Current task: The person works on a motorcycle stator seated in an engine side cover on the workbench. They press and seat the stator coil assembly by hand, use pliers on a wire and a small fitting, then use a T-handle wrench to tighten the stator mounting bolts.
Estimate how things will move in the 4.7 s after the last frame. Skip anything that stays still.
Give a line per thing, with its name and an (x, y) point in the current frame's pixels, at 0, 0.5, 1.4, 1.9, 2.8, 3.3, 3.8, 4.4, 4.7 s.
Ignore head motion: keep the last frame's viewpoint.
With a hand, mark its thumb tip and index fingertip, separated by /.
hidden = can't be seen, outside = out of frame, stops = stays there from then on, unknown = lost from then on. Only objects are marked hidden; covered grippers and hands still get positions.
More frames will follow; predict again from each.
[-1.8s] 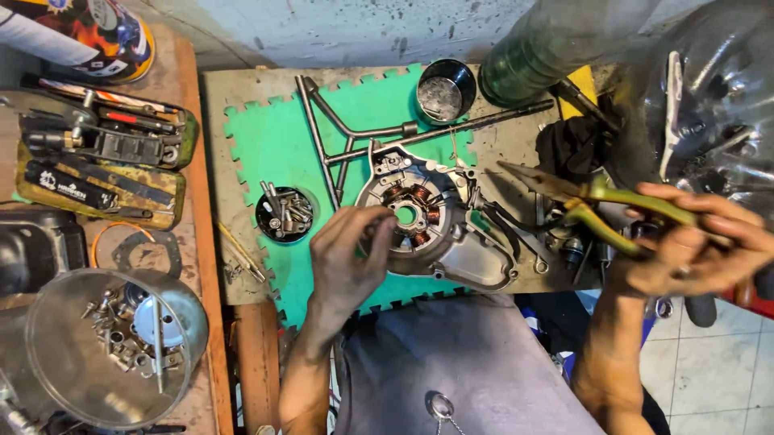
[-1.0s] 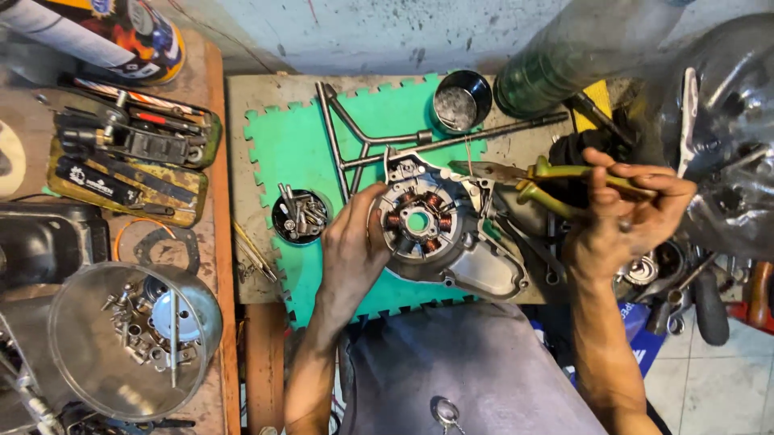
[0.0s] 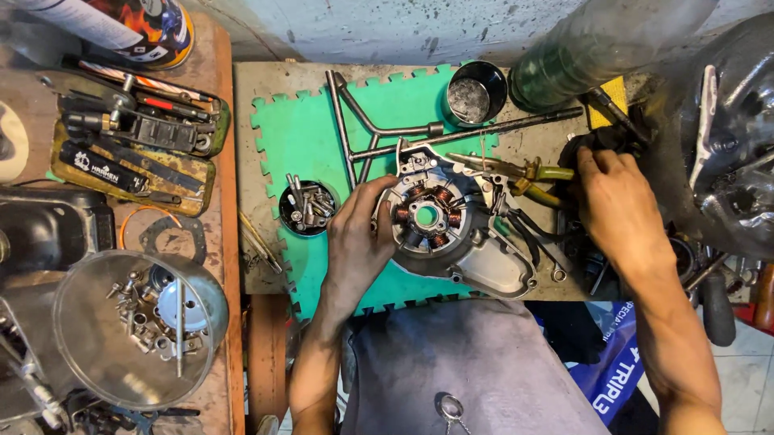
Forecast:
yellow-green handled long-nose pliers: (527, 180) (521, 177) (492, 172) stops
black metal cup with a few bolts: (475, 93) (475, 93) (475, 93) (475, 93) (471, 96) (448, 170) (482, 86) (482, 92) (481, 98)
left hand: (385, 202)/(391, 178) (379, 218)/(381, 189) (390, 233)/(388, 186) (382, 237)/(387, 195) (395, 227)/(367, 202) (434, 210)/(409, 129) (341, 191)/(339, 168) (398, 220)/(380, 189) (388, 215)/(383, 186)
right hand: (592, 199)/(580, 153) (552, 194)/(545, 169) (524, 180)/(526, 164) (548, 151)/(543, 131) (517, 138)/(491, 109) (508, 217)/(477, 181) (505, 127)/(500, 103) (503, 135)/(498, 104) (505, 240)/(520, 196)

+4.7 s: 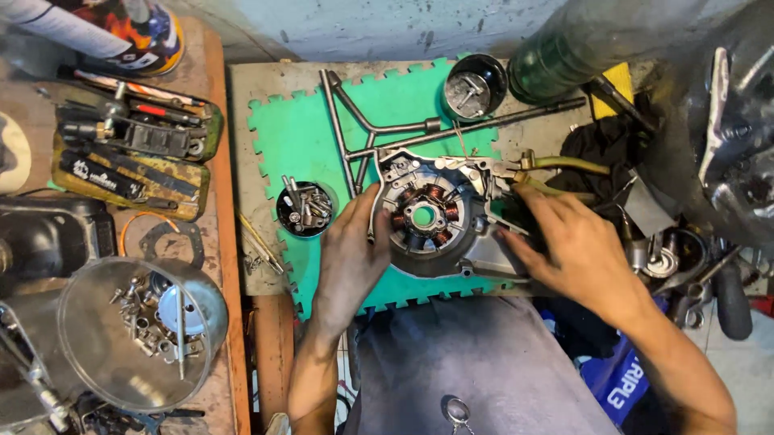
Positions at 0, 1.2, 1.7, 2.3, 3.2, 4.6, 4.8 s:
right hand: (504, 230)/(518, 184) (506, 238)/(512, 192) (513, 148)/(500, 107) (511, 146)/(491, 113) (506, 134)/(493, 106) stops

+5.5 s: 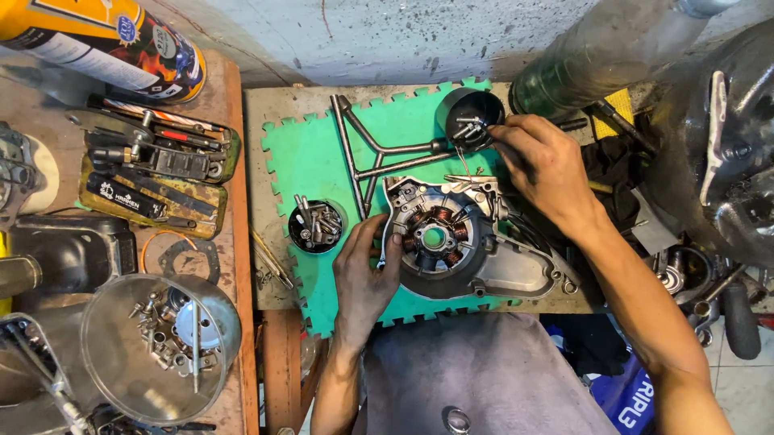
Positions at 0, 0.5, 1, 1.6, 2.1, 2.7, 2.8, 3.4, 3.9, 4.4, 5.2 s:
silver engine side cover with stator: (453, 243) (454, 243) (455, 243) (453, 242) (449, 243) (444, 226) (444, 226) (439, 243) stops
black metal cup with a few bolts: (470, 117) (470, 106) stops
small steel mounting bolt: hidden hidden hidden hidden (496, 157) (444, 242) (443, 245) (404, 202) hidden hidden hidden
left hand: (394, 236)/(384, 215) (394, 236)/(383, 215) (396, 236)/(386, 215) (394, 236)/(383, 216) (395, 235)/(378, 214) (443, 249)/(433, 237) (440, 251)/(433, 239) (393, 238)/(378, 220) (400, 235)/(379, 207) stops
right hand: (500, 150)/(494, 130) (491, 148)/(490, 116) (501, 171)/(493, 153) (501, 184)/(472, 166) (498, 169)/(502, 155) (454, 244)/(471, 225) (454, 250)/(458, 230) (437, 221)/(408, 204) (414, 211)/(397, 194) (415, 210)/(398, 196) (413, 211)/(405, 197)

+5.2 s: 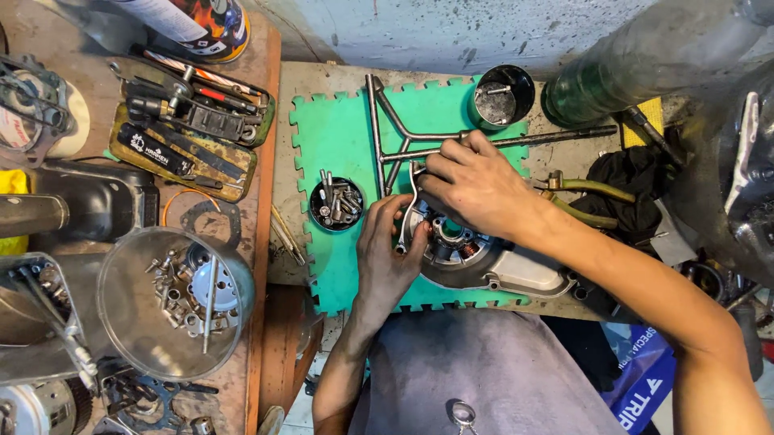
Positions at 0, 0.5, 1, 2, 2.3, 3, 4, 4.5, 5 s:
silver engine side cover with stator: (468, 237) (466, 235) (466, 236) (485, 231) (483, 234) stops
left hand: (424, 224)/(409, 195) (422, 224)/(406, 195) (422, 223)/(406, 195) (428, 200)/(427, 182) (433, 198)/(429, 179) (423, 202)/(423, 178) (428, 196)/(421, 182) (428, 200)/(429, 171) (431, 198)/(426, 176)
right hand: (440, 201)/(433, 185) (435, 203)/(431, 185) (434, 201)/(432, 185) (654, 173)/(663, 167) (639, 196)/(645, 192) (522, 227)/(528, 207) stops

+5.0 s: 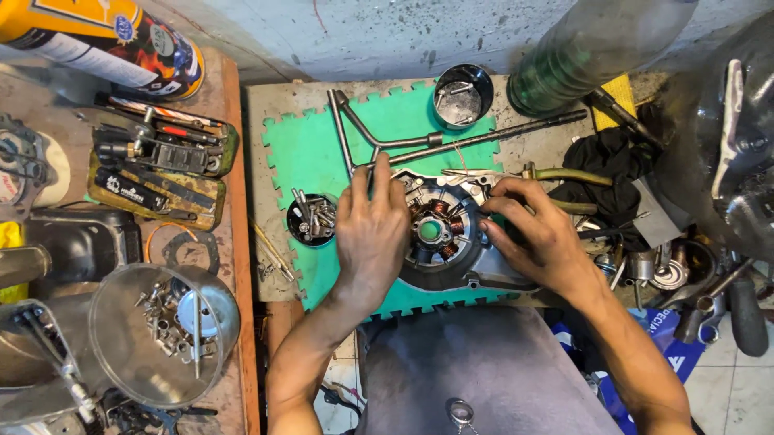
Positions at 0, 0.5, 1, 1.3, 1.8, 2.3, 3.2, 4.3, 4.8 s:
silver engine side cover with stator: (449, 236) (450, 236) (449, 233) (448, 232) (449, 229) (454, 232) (432, 235) stops
long T-handle socket wrench: (461, 144) (461, 144) (461, 144) (461, 144) (461, 144) (461, 144) (452, 136) (425, 89) (434, 32)
left hand: (396, 205)/(388, 184) (393, 216)/(397, 195) (391, 210)/(387, 185) (393, 202)/(385, 189) (396, 208)/(395, 192) (393, 201)/(392, 189) (345, 134)/(322, 111) (315, 12)/outside (427, 30)/outside
right hand: (484, 228)/(486, 206) (484, 229)/(486, 207) (484, 226)/(485, 203) (482, 223)/(485, 201) (487, 215)/(491, 197) (651, 185)/(667, 180) (512, 159)/(488, 121) (520, 163)/(501, 106) (427, 128)/(430, 102)

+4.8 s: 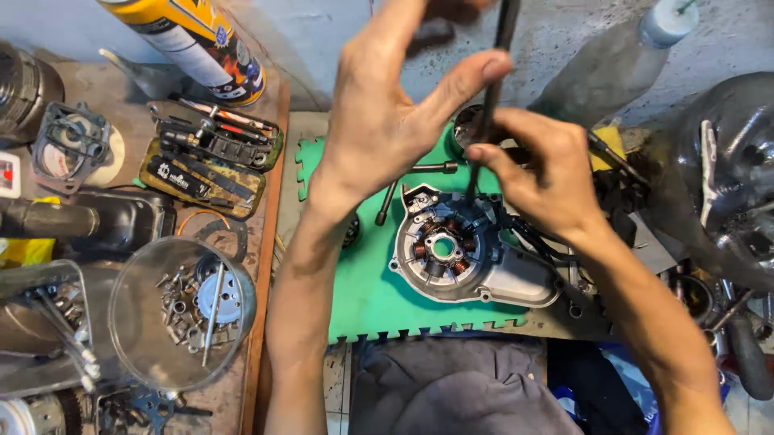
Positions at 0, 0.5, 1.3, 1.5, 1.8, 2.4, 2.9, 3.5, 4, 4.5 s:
long T-handle socket wrench: (498, 66) (438, 80) (441, 89) (439, 92) (428, 103) (406, 107) (406, 112) (410, 125) (408, 150) (291, 98)
left hand: (506, 56)/(472, 8) (446, 111)/(420, 67) (449, 136)/(421, 102) (438, 139)/(423, 97) (446, 146)/(432, 94) (405, 141)/(413, 88) (434, 139)/(422, 90) (441, 145)/(404, 133) (435, 127)/(405, 108) (312, 77)/(285, 74)
right hand: (475, 147)/(480, 126) (427, 172)/(421, 148) (430, 187)/(420, 165) (422, 188)/(417, 169) (412, 195)/(418, 163) (422, 192)/(415, 165) (419, 189)/(409, 160) (437, 195)/(425, 176) (440, 189)/(435, 157) (483, 205)/(472, 180)

